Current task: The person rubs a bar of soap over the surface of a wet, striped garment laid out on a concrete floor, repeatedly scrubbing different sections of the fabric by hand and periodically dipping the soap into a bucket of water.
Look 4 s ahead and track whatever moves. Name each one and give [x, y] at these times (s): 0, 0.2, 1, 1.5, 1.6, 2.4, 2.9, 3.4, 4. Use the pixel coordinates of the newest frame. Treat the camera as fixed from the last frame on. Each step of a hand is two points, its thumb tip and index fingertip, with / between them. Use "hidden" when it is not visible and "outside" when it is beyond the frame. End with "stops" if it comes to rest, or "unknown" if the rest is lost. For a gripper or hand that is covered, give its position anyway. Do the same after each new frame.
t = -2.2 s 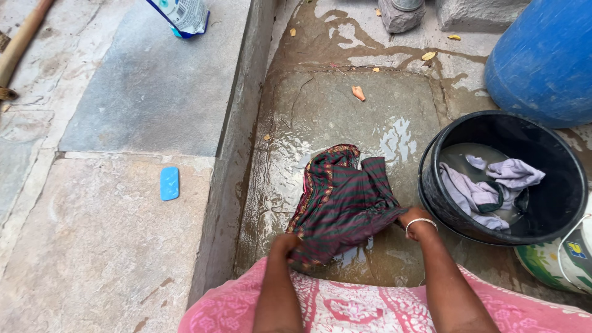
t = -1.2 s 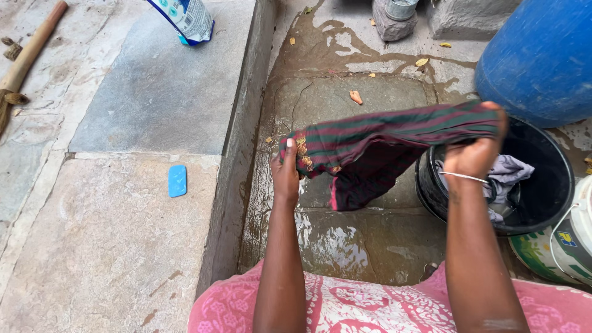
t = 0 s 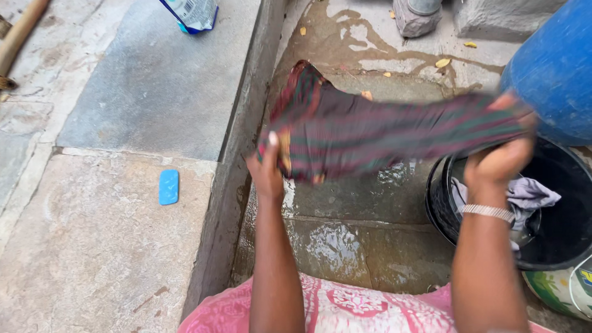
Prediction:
dark green and maroon striped garment: [370, 130] [345, 161] [351, 177] [347, 171] [344, 172] [349, 165] [349, 163] [347, 157] [354, 170]
left hand: [273, 141]/[279, 142] [297, 207]/[294, 216] [299, 241]/[282, 239] [339, 236]/[327, 213] [335, 227]/[321, 206] [349, 187]/[334, 168] [336, 209]/[322, 193] [320, 208]/[289, 204] [261, 166]/[230, 158]
right hand: [524, 117]/[500, 115] [427, 215]/[421, 214] [419, 242]/[425, 244] [359, 216]/[370, 198] [358, 226]/[368, 205] [364, 185]/[371, 167] [365, 197]/[377, 180] [365, 207]/[383, 189] [283, 200]/[287, 181]

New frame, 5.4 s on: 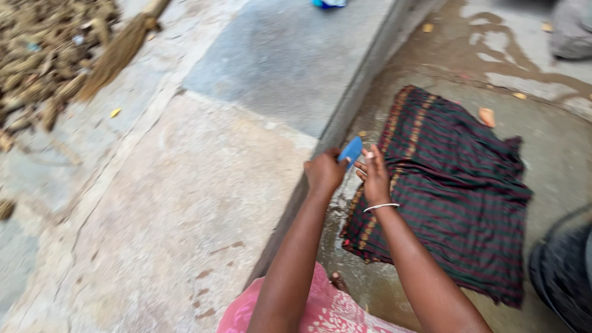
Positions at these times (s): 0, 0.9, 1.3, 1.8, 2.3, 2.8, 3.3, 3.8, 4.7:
blue soap bar: [350, 154] outside outside outside outside [485, 210] [432, 236] [383, 208] [400, 216]
pale lavender cloth: outside outside outside [584, 283] outside outside stops
left hand: [347, 159]/[340, 155] outside [557, 302]/[570, 275] [568, 308]/[572, 286] [586, 272]/[579, 269] [446, 194]/[443, 193] [383, 231]/[346, 210] [385, 244]/[344, 214] [386, 246]/[342, 215]
right hand: [368, 155]/[371, 144] outside outside [576, 266]/[588, 273] outside [492, 193]/[487, 187] [428, 222]/[426, 223] [373, 209]/[383, 201] [401, 221]/[405, 208]

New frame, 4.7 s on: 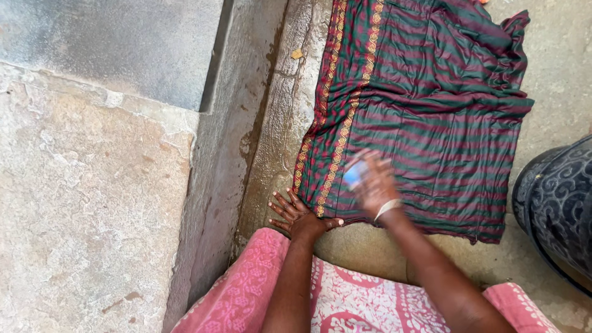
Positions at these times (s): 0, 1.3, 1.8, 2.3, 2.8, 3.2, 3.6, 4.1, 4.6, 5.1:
blue soap bar: [357, 174] [434, 147] [437, 147] [419, 152] [456, 150] [477, 140] [471, 147] [418, 151] [364, 156] [370, 143]
right hand: [358, 184]/[362, 162] [425, 157]/[458, 140] [418, 152]/[439, 129] [404, 179]/[416, 154] [357, 190]/[365, 161] [466, 146]/[481, 134] [451, 155]/[466, 139] [471, 157]/[475, 145] [350, 165]/[364, 148] [352, 150]/[368, 127]

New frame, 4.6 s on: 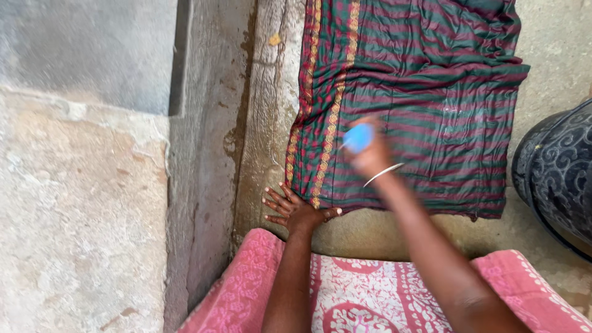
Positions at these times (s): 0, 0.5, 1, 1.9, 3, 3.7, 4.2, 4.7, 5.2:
blue soap bar: [358, 138] [362, 123] [360, 144] [320, 144] [320, 166] [388, 156] [390, 155] [405, 143] [405, 149]
left hand: [340, 212]/[277, 184] [341, 215]/[278, 188] [341, 213]/[277, 186] [337, 214]/[276, 188] [340, 211]/[278, 183] [337, 212]/[274, 184] [336, 215]/[273, 187] [334, 215]/[269, 188] [332, 174]/[294, 160]
right hand: [345, 149]/[357, 129] [345, 132]/[359, 107] [373, 131]/[377, 105] [313, 159]/[313, 140] [313, 179]/[316, 155] [341, 197]/[341, 171] [362, 185]/[367, 161] [415, 147]/[437, 125] [414, 148]/[441, 127]

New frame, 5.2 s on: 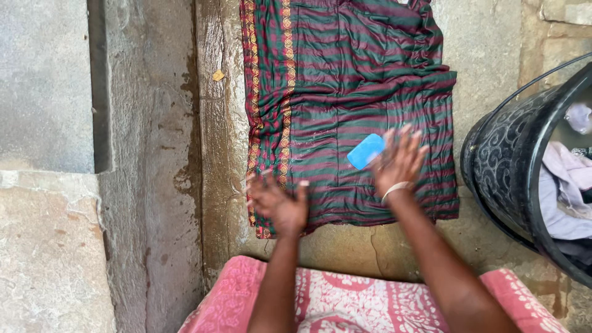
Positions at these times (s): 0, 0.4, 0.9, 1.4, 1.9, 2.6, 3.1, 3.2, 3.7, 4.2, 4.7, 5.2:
blue soap bar: [366, 152] [385, 136] [384, 136] [374, 194] [403, 179] [423, 154] [442, 144] [441, 150] [434, 148] [377, 193] [375, 149] [352, 166]
left hand: [301, 183]/[264, 174] [329, 184]/[311, 160] [323, 181]/[311, 160] [320, 181]/[310, 158] [320, 181]/[309, 159] [328, 183]/[310, 159] [343, 186]/[312, 158] [352, 190]/[317, 156] [345, 209]/[351, 201] [340, 216]/[317, 188] [353, 218]/[321, 179] [353, 221]/[323, 180]
right hand: [376, 149]/[399, 125] [366, 144]/[386, 119] [370, 143]/[378, 123] [365, 201]/[386, 176] [402, 172]/[422, 155] [410, 151]/[434, 132] [429, 136]/[443, 114] [421, 157]/[440, 136] [422, 149]/[423, 136] [373, 193]/[370, 179] [373, 157]/[378, 147] [346, 178]/[346, 153]

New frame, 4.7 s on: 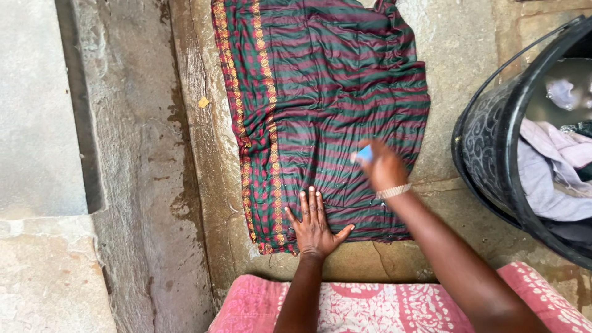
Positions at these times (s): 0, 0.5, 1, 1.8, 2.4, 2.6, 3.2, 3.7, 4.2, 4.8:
blue soap bar: [364, 154] [344, 174] [361, 207] [366, 174] [387, 180] [388, 180] [389, 179] [392, 165] [380, 204] [346, 154]
left hand: [353, 225]/[316, 191] [353, 229]/[318, 191] [352, 229]/[318, 193] [311, 206]/[291, 186] [298, 208]/[280, 189] [299, 208]/[281, 189] stops
right hand: [363, 162]/[367, 153] [340, 186]/[336, 163] [357, 212]/[354, 186] [357, 174]/[363, 147] [353, 167]/[365, 143] [393, 125]/[423, 106] [354, 171]/[366, 148] [387, 113]/[399, 103] [372, 206]/[369, 189] [339, 146]/[341, 142]

